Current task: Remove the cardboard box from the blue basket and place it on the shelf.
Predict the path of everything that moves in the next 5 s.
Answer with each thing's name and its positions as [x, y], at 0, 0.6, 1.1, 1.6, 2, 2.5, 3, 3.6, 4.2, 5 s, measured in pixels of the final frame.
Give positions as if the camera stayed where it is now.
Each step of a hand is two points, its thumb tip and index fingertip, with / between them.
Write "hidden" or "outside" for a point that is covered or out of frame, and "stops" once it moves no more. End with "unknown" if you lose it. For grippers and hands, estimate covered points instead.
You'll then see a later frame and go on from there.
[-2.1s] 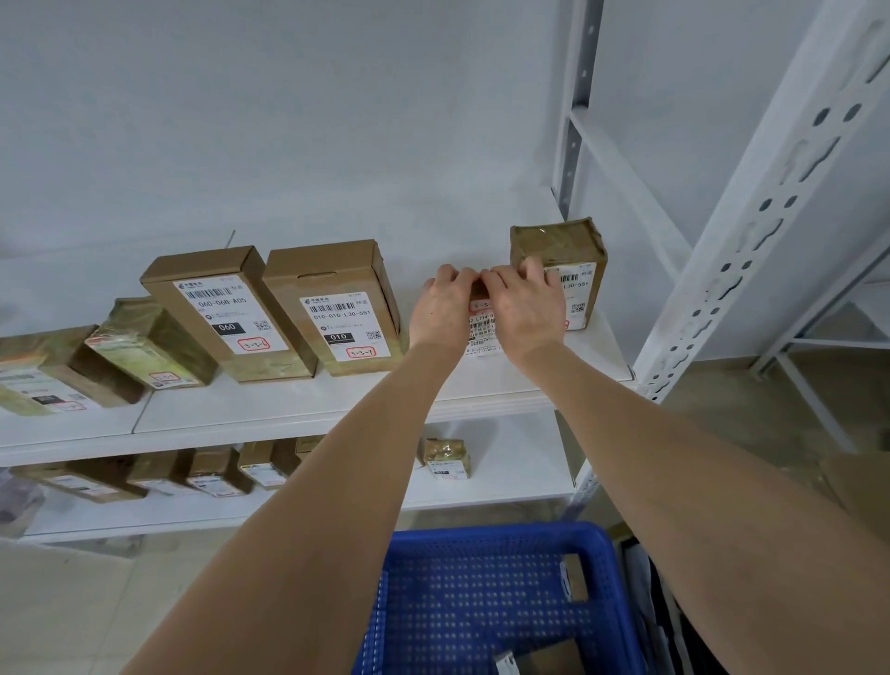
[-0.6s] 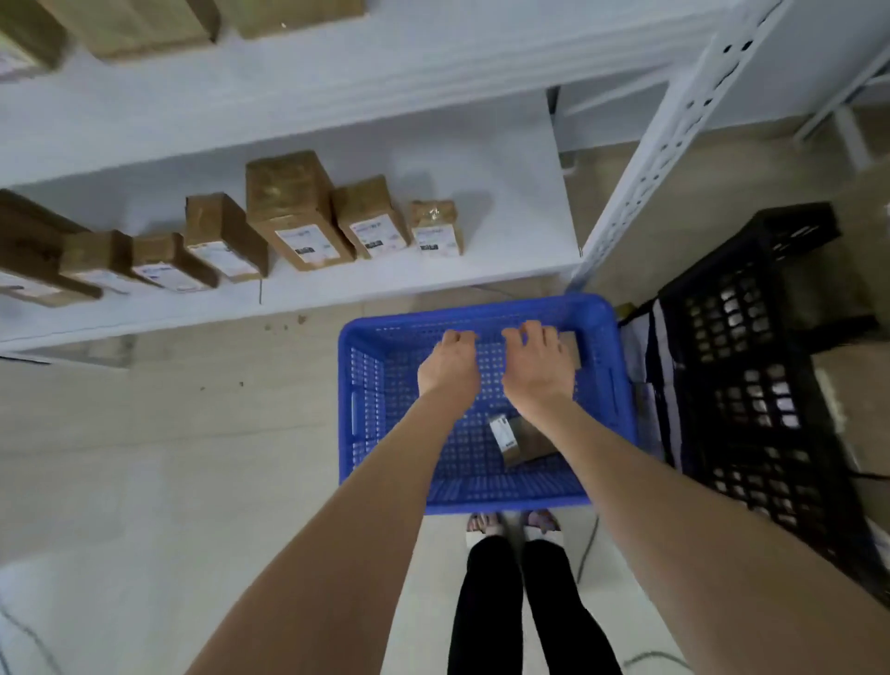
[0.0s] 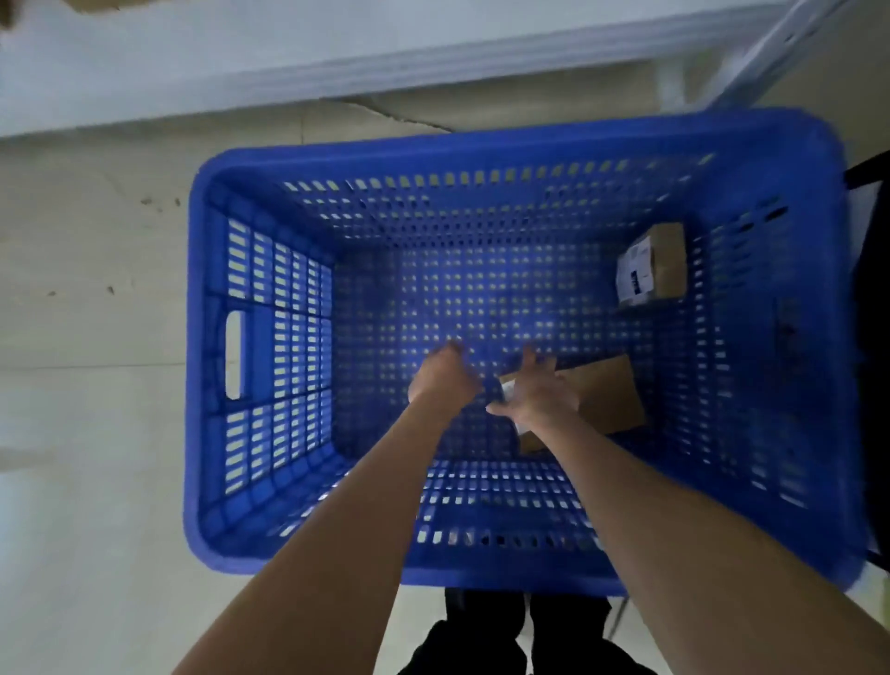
small taped box with red sticker: [515, 397] [453, 273] hidden hidden hidden hidden hidden hidden hidden hidden
left hand: [463, 371]/[454, 345] [366, 259]/[336, 272] unknown
right hand: [489, 405]/[537, 341] [466, 267]/[493, 255] unknown

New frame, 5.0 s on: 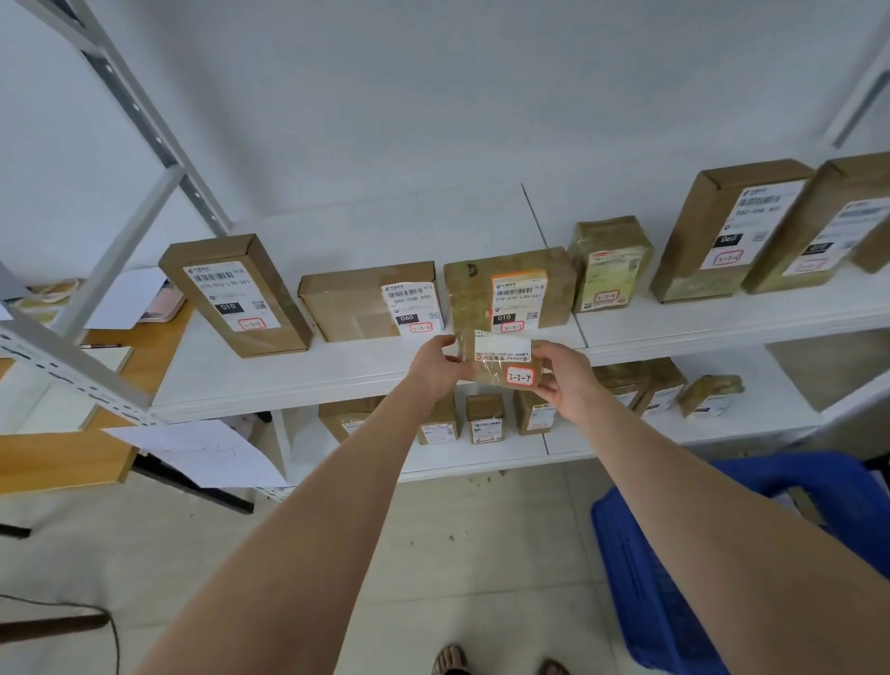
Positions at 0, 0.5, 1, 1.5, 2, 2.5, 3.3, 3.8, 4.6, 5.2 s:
small taped box with red sticker: [502, 359] [549, 351] [513, 364] [553, 337] [584, 322] [582, 318] [575, 302] stops
left hand: [481, 370]/[454, 340] [530, 352]/[509, 331] [484, 359]/[474, 352] [524, 339]/[512, 321] [570, 336]/[555, 315] [569, 353]/[572, 299] [562, 342]/[565, 287] [589, 368]/[586, 309] [818, 504]/[826, 443] [854, 541]/[835, 499]
right hand: [530, 352]/[526, 349] [586, 338]/[586, 332] [545, 350]/[547, 349] [586, 326]/[587, 311] [628, 317]/[619, 302] [619, 338]/[598, 295] [608, 323]/[590, 282] [640, 355]/[617, 296] [874, 519]/[862, 455] [883, 551]/[867, 505]

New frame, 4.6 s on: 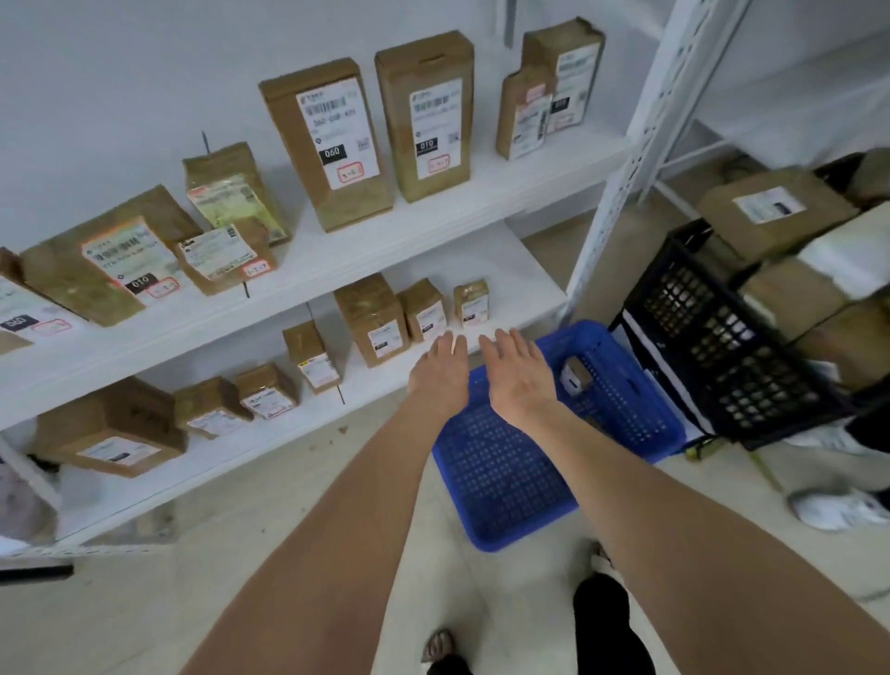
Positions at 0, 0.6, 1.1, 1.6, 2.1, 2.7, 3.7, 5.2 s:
medium taped box with 010 label: [576, 376] [576, 376] [576, 373] [562, 384] [527, 393] [529, 339] [425, 268] [464, 184]
left hand: [456, 381]/[458, 326] [567, 392]/[556, 362] [551, 410]/[546, 387] [538, 414]/[529, 395] [510, 385]/[483, 380] [513, 320]/[491, 338] [340, 246]/[324, 273] [413, 134]/[383, 86]
right hand: [498, 378]/[486, 327] [591, 391]/[580, 359] [573, 391]/[585, 368] [566, 386]/[578, 378] [534, 363]/[529, 366] [543, 289]/[523, 286] [460, 266]/[460, 273] [533, 253]/[525, 240]

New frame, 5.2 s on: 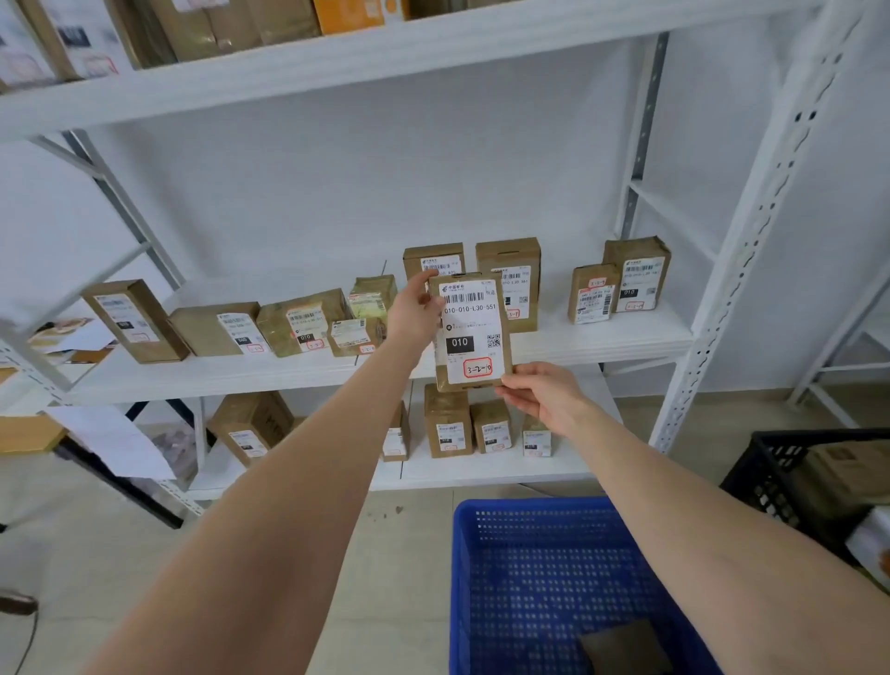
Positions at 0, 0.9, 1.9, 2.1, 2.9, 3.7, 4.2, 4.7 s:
medium taped box with 010 label: [470, 330] [548, 30] outside outside outside outside outside outside
left hand: [438, 297]/[434, 271] outside outside outside outside outside outside outside
right hand: [501, 385]/[503, 376] [579, 123]/[598, 115] outside outside outside outside outside outside

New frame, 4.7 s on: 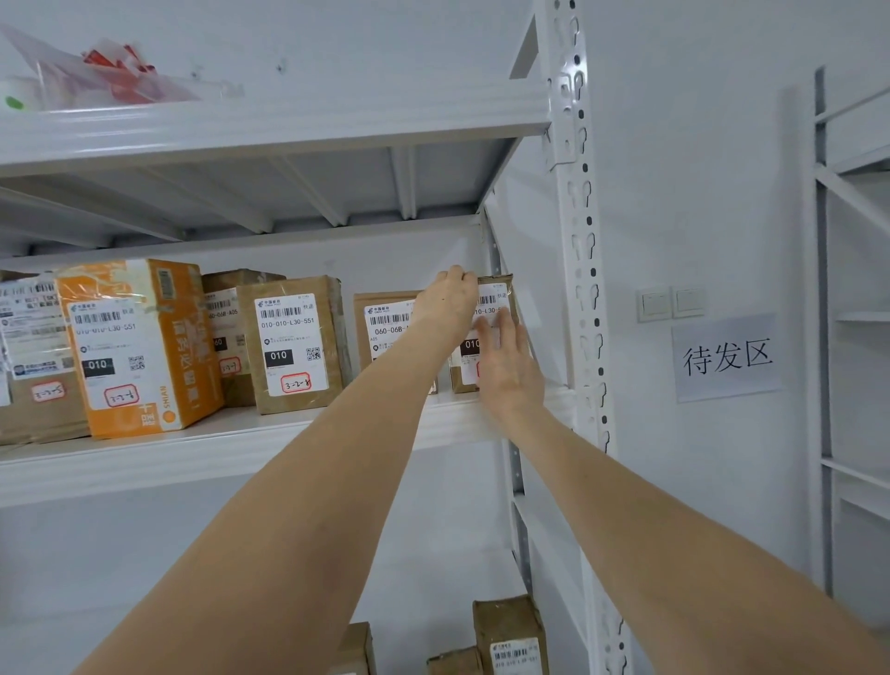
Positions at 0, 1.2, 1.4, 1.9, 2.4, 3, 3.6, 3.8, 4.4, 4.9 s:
left hand: [462, 312]/[466, 277] [340, 382]/[355, 333] [308, 479]/[326, 424] outside outside outside outside outside outside outside
right hand: [496, 371]/[483, 314] [408, 416]/[402, 359] [368, 500]/[361, 439] outside outside outside outside outside outside outside

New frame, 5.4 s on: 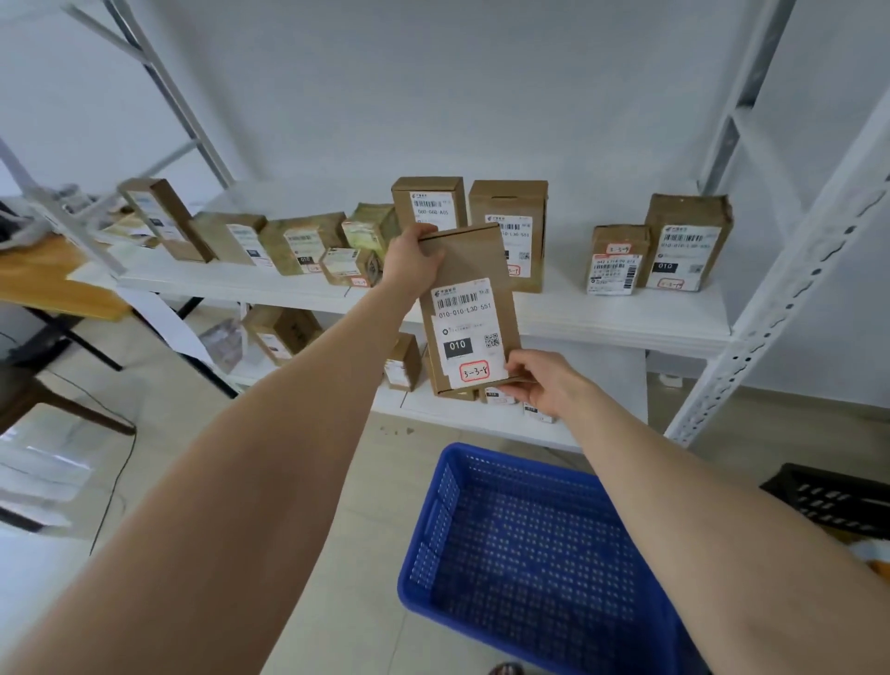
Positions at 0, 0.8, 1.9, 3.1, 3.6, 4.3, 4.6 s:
large flat cardboard box: [467, 309] [439, 347] [560, 263] [591, 249] [585, 246] [586, 238] [587, 232]
left hand: [436, 248]/[431, 224] [412, 282]/[397, 259] [545, 223]/[537, 189] [552, 231]/[584, 188] [559, 226]/[584, 189] [558, 220]/[582, 183] [558, 217]/[583, 179]
right hand: [505, 373]/[501, 368] [461, 381]/[472, 385] [577, 301]/[591, 289] [618, 240]/[655, 197] [611, 232]/[610, 183] [610, 225]/[607, 179] [609, 218]/[607, 174]

